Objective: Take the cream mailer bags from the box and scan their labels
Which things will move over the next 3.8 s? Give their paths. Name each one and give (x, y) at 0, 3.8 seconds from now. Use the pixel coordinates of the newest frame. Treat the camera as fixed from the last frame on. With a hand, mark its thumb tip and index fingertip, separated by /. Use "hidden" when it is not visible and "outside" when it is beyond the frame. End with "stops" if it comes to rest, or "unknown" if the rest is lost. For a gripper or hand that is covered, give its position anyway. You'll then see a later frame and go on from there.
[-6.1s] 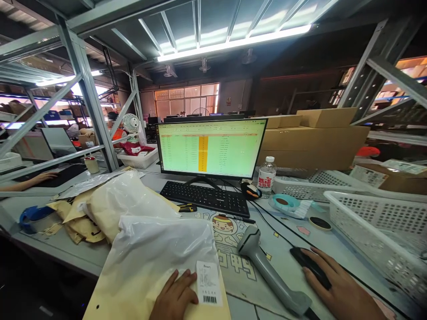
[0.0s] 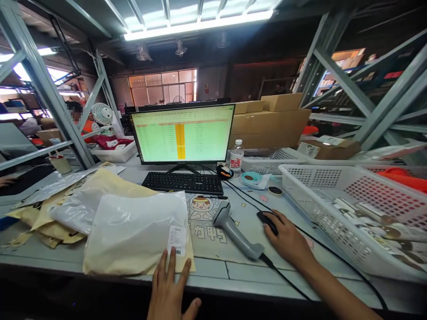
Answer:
cream mailer bag: (90, 200) (135, 227)
left hand: (188, 296)/(189, 260) (153, 238)/(154, 232)

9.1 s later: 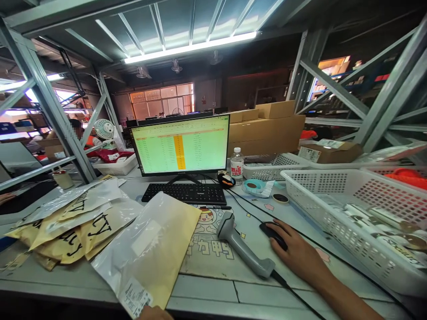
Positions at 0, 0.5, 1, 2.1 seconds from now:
gray barcode scanner: (242, 246) (242, 246) (242, 246) (223, 305)
black computer mouse: (274, 235) (273, 236) (271, 237) (252, 258)
right hand: (270, 236)/(265, 226) (270, 238)/(264, 227) (269, 238)/(265, 225) outside

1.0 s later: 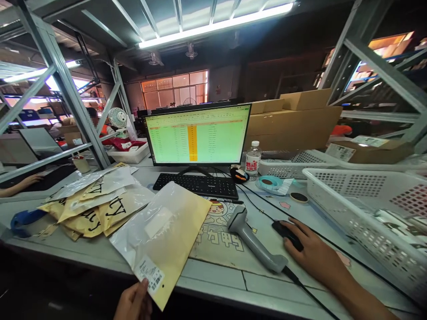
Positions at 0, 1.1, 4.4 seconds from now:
gray barcode scanner: (254, 240) (232, 293) hidden
black computer mouse: (287, 235) (275, 249) (275, 249)
left hand: (151, 277)/(151, 303) (195, 311)/outside outside
right hand: (285, 235)/(280, 222) (220, 315)/(231, 313) unknown

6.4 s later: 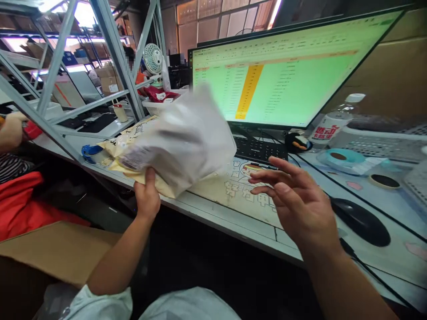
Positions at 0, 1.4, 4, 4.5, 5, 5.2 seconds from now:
cream mailer bag: (181, 142) (208, 192) (223, 204) stops
left hand: (154, 170)/(156, 164) (153, 202)/(167, 192) unknown

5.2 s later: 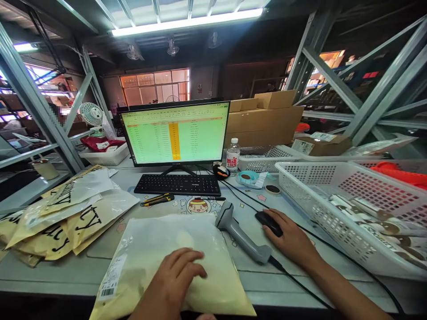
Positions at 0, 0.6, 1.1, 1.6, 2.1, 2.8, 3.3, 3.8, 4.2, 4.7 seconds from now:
cream mailer bag: (172, 265) (172, 260) (170, 256) (168, 248) (174, 248) (166, 254) (176, 257) stops
yellow and black utility knife: (157, 200) (157, 200) (157, 200) (157, 200) (157, 200) (157, 200) (157, 200) (157, 200) (166, 198) (158, 199)
left hand: (211, 318)/(208, 278) (186, 299)/(186, 258) (172, 283)/(183, 250) (172, 274)/(181, 243) (172, 277)/(181, 244) (167, 280)/(185, 251) (204, 196)/(202, 187) (212, 196)/(209, 187) (171, 206)/(171, 199) (153, 205)/(152, 202)

